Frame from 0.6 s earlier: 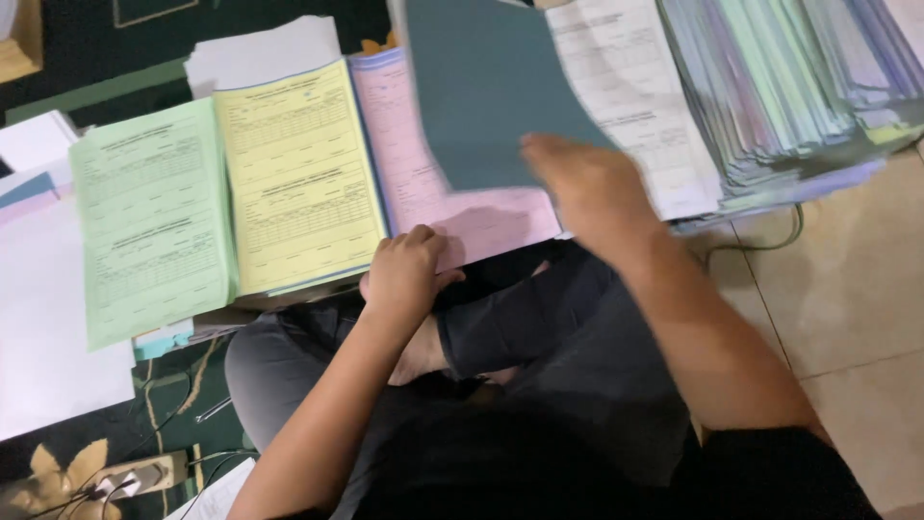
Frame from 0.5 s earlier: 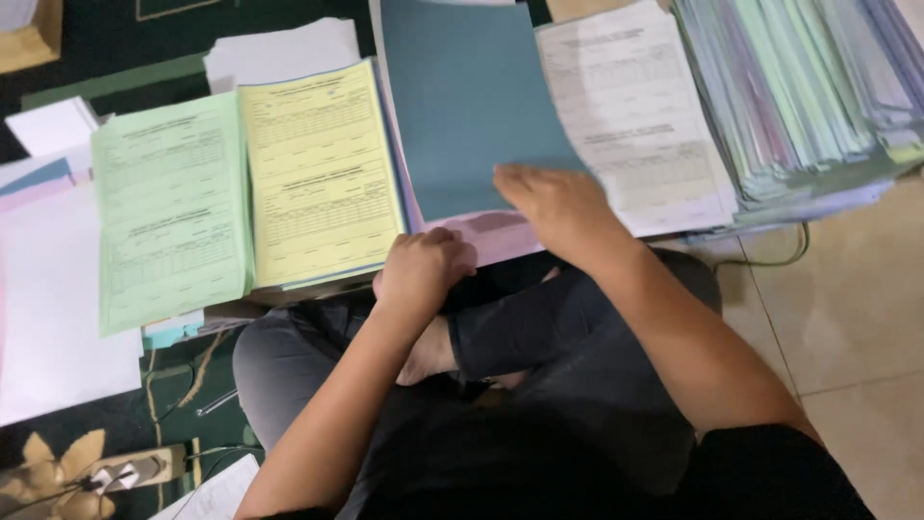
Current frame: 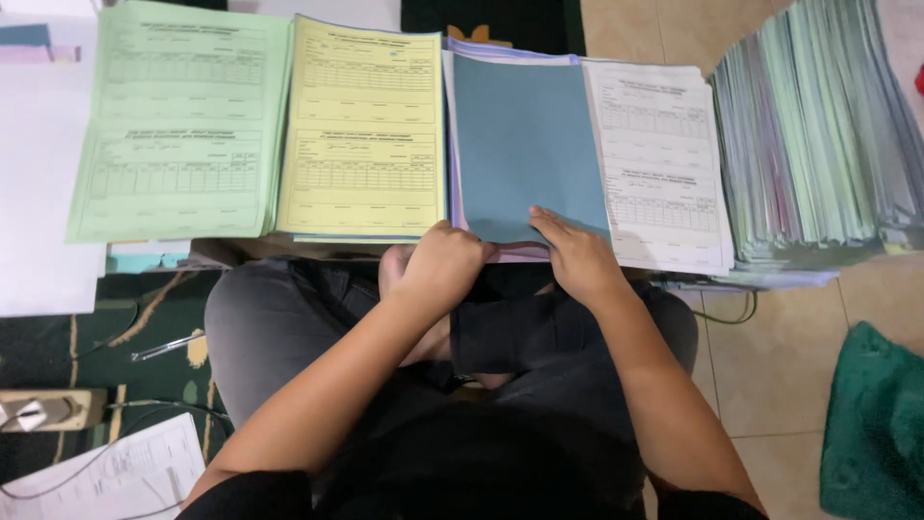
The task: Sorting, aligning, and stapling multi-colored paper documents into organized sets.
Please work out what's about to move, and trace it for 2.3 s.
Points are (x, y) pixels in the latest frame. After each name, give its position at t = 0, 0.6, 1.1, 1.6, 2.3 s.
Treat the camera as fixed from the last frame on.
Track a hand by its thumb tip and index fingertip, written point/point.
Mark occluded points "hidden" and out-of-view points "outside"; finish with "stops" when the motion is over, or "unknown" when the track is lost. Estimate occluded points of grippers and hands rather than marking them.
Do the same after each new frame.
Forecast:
paper set with teal-blue top sheet: (525, 147) (527, 148) (532, 146) (515, 145) (346, 121)
left hand: (482, 254)/(479, 261) (493, 250)/(487, 250) (500, 267)/(492, 253) (486, 239)/(484, 239) (335, 235)/(325, 237)
right hand: (559, 240)/(528, 218) (557, 244)/(526, 213) (553, 240)/(530, 218) (550, 241)/(535, 218) (382, 225)/(361, 194)

